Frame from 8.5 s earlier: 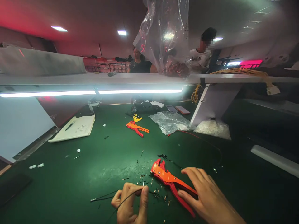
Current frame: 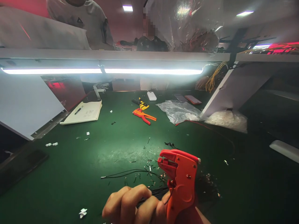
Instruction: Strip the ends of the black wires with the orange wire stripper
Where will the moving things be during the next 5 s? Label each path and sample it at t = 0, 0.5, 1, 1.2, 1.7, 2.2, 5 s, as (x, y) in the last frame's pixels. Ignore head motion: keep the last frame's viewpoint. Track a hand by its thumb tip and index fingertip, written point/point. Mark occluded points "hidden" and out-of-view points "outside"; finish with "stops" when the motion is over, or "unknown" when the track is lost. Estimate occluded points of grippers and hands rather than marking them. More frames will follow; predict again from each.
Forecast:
orange wire stripper: hidden hidden (174, 170) (178, 157) outside hidden hidden
single black wire: hidden hidden (152, 198) (141, 183) (128, 172) (119, 174) (122, 170)

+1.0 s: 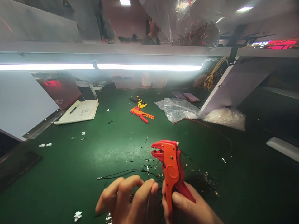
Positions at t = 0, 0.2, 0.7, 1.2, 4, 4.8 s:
orange wire stripper: (172, 170) (176, 157) outside hidden hidden (181, 167)
single black wire: (149, 202) (137, 186) (123, 174) (114, 176) (116, 173) (148, 186)
left hand: (147, 181)/(149, 184) (136, 168)/(142, 173) (127, 161)/(131, 167) (120, 161)/(124, 167) (121, 159)/(124, 165) (143, 172)/(149, 176)
right hand: (174, 193)/(167, 202) (175, 179)/(172, 175) outside/(189, 199) unknown

